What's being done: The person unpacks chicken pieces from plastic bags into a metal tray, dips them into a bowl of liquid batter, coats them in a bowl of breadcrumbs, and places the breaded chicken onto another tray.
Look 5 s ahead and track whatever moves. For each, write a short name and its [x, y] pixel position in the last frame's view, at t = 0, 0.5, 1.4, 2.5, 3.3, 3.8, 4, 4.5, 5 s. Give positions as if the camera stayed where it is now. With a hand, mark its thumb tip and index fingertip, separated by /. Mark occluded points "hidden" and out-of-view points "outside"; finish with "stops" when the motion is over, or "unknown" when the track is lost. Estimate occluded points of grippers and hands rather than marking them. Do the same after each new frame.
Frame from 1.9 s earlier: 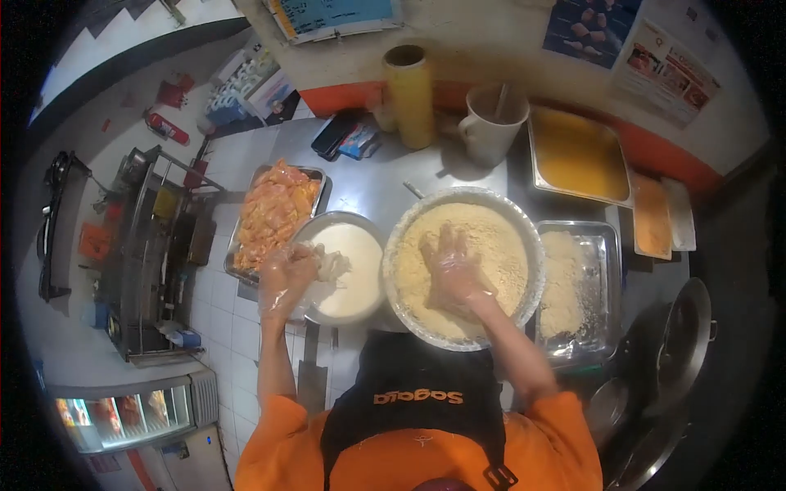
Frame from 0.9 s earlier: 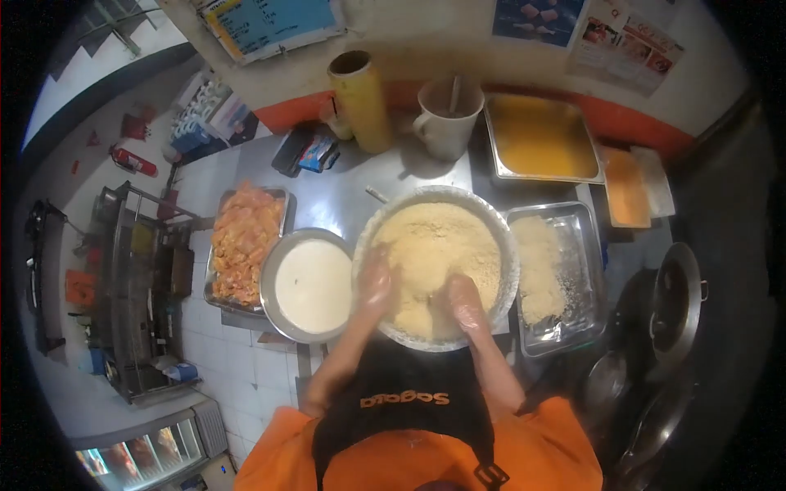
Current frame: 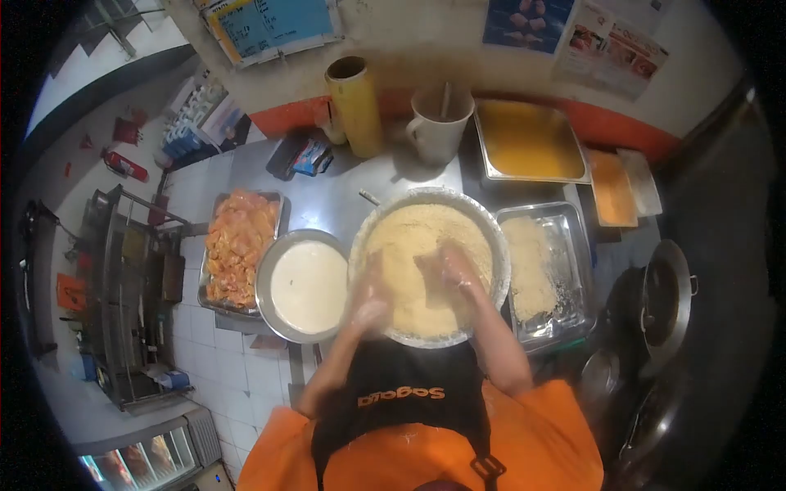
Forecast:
chicken piece: [403, 265] [412, 257] [413, 263] [543, 314] hidden hidden hidden hidden hidden
chicken piece: hidden hidden hidden hidden hidden [229, 293] [214, 288] [367, 270] [365, 272]
left hand: [381, 287]/[380, 263] [383, 282]/[380, 254] [385, 287]/[398, 267] [281, 297]/[273, 265] [207, 293]/[205, 285] [228, 289]/[221, 289] [213, 278]/[210, 279] [355, 283]/[350, 258] [349, 282]/[342, 265]
right hand: [432, 259]/[438, 251] [428, 266]/[439, 250] [431, 261]/[424, 239] [558, 310]/[561, 298] [566, 303]/[565, 296] [567, 283]/[569, 274] [560, 278]/[563, 270] [380, 279]/[374, 260] [377, 273]/[374, 260]

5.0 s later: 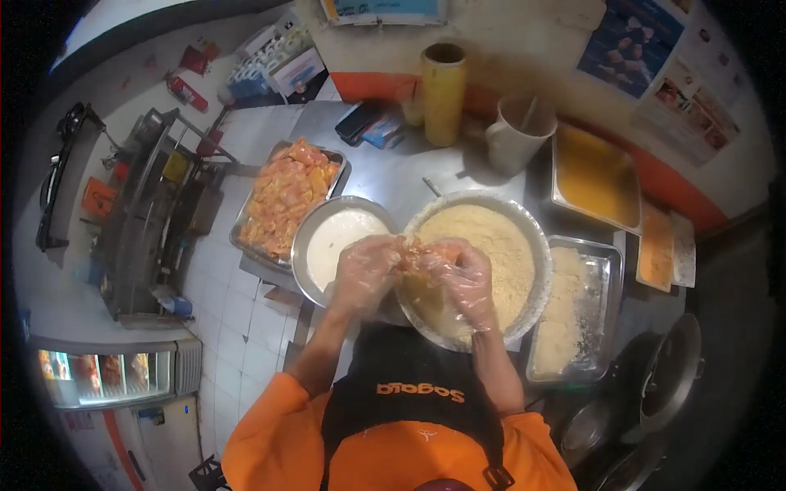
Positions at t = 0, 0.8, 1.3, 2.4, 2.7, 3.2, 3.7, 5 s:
chicken piece: [419, 257] [416, 271] [421, 267] [341, 262] [315, 241] [354, 241] [463, 252] [459, 257]
left hand: [400, 261]/[397, 243] [386, 265]/[385, 251] [412, 271]/[413, 256] [341, 264]/[333, 259] [302, 246]/[298, 236] [347, 231]/[340, 223] [431, 256]/[424, 257] [423, 267]/[428, 236]
right hand: [432, 261]/[432, 248] [438, 269]/[431, 258] [439, 262]/[435, 248] [450, 285]/[445, 247] [464, 279]/[460, 266] [440, 285]/[442, 240] [478, 291]/[490, 280] [470, 275]/[483, 251]

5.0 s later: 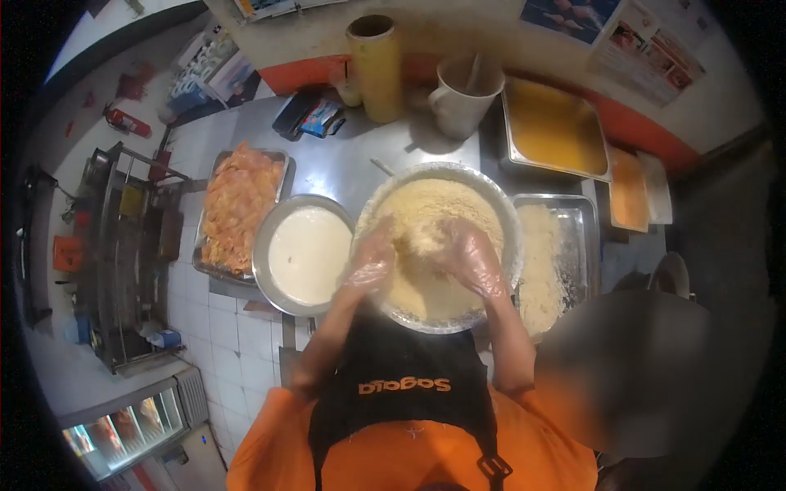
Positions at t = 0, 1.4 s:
chicken piece: [420, 239] [442, 228]
left hand: [385, 255]/[384, 222] [375, 280]/[389, 245]
right hand: [435, 256]/[445, 228] [432, 236]/[433, 228]

